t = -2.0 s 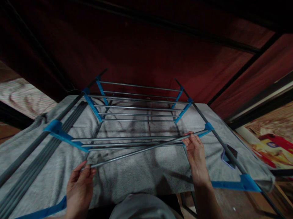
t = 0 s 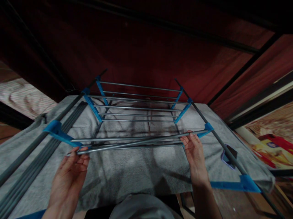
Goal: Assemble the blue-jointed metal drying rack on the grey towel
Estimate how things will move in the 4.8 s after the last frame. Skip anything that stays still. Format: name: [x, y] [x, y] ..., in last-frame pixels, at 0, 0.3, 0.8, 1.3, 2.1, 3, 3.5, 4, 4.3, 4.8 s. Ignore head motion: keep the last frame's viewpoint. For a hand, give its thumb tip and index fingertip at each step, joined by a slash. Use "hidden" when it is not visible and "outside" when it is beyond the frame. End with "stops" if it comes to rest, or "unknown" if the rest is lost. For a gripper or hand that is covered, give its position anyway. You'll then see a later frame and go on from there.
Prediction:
grey metal rod: [144, 142] [143, 141] [141, 139] [140, 137] [138, 135] [136, 134] [136, 133] [136, 133] [136, 133] [134, 131]
left hand: [78, 151]/[78, 150] [77, 148]/[78, 148] [75, 144]/[77, 144] [73, 141]/[72, 144] [74, 140]/[71, 134] [70, 133]/[67, 130] [72, 134]/[69, 129] [74, 135]/[69, 133] [71, 134]/[68, 131] [67, 128]/[63, 125]

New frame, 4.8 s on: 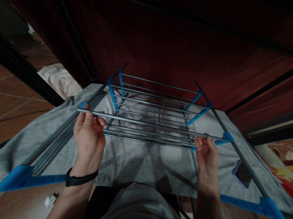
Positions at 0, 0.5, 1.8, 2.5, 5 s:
left hand: [95, 111]/[92, 108] [101, 110]/[96, 108] [98, 113]/[96, 109] [36, 164]/[39, 150] unknown
right hand: [208, 137]/[207, 138] [207, 137]/[207, 139] [187, 142]/[185, 139] [138, 128]/[135, 120] [113, 122]/[110, 120]

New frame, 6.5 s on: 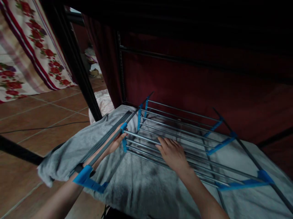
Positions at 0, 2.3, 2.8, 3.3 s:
grey metal rod: [179, 152] [175, 149] [176, 146] [180, 154]
left hand: [127, 133]/[129, 128] [129, 123]/[133, 123] [133, 121]/[136, 121] [127, 118]/[131, 118]

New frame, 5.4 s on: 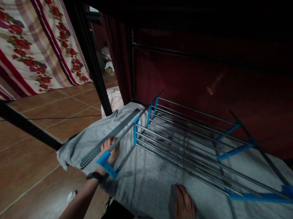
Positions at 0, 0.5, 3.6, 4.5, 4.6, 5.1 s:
grey metal rod: hidden hidden [140, 205] [180, 207] [179, 206] [175, 201]
left hand: [115, 147]/[115, 140] [117, 149]/[117, 138] [105, 214]/[109, 210] [145, 190]/[148, 187] [144, 190]/[148, 185] [142, 187]/[146, 182]
right hand: [178, 200]/[174, 187] [178, 200]/[175, 187] outside/[175, 205] outside outside outside/[204, 215]

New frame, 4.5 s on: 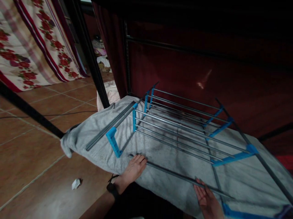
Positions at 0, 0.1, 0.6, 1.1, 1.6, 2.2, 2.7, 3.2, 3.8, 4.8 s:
grey metal rod: [174, 174] [173, 173] [170, 170] [170, 171] [169, 170] [169, 172] [169, 172] [169, 172] stops
left hand: [145, 165]/[147, 163] [145, 164]/[147, 161] [142, 162]/[146, 159] [139, 161]/[145, 157] [134, 159]/[140, 156] [134, 162]/[140, 159] [134, 162]/[140, 159] [135, 162]/[141, 160] [136, 162]/[142, 160] [140, 161]/[145, 158]
right hand: [204, 185]/[202, 183] [201, 183]/[198, 181] [198, 182]/[193, 178] [199, 183]/[196, 179] [200, 184]/[197, 179] [200, 185]/[196, 180] [199, 185]/[196, 181] [199, 186]/[198, 181] [203, 190]/[200, 186] [205, 191]/[204, 191]

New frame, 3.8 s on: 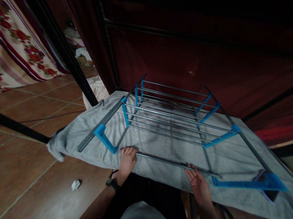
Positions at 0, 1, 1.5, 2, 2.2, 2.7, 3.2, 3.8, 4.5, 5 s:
grey metal rod: [166, 161] [167, 161] [167, 161] [169, 161] [170, 161] [170, 162] [169, 162] [169, 163] [162, 163] [159, 162]
left hand: [133, 156]/[138, 153] [136, 154]/[140, 151] [136, 154]/[138, 153] [137, 154]/[138, 150] [136, 154]/[139, 150] [136, 155]/[140, 150] [138, 157]/[142, 154] [139, 158]/[141, 157] [140, 156]/[140, 154] [138, 155]/[138, 154]
right hand: [196, 170]/[193, 168] [198, 171]/[196, 171] [198, 171]/[197, 170] [199, 170]/[197, 169] [200, 170]/[197, 167] [201, 170]/[197, 164] [197, 171]/[196, 169] [197, 170]/[196, 169] [195, 173]/[195, 172] [190, 172]/[190, 173]

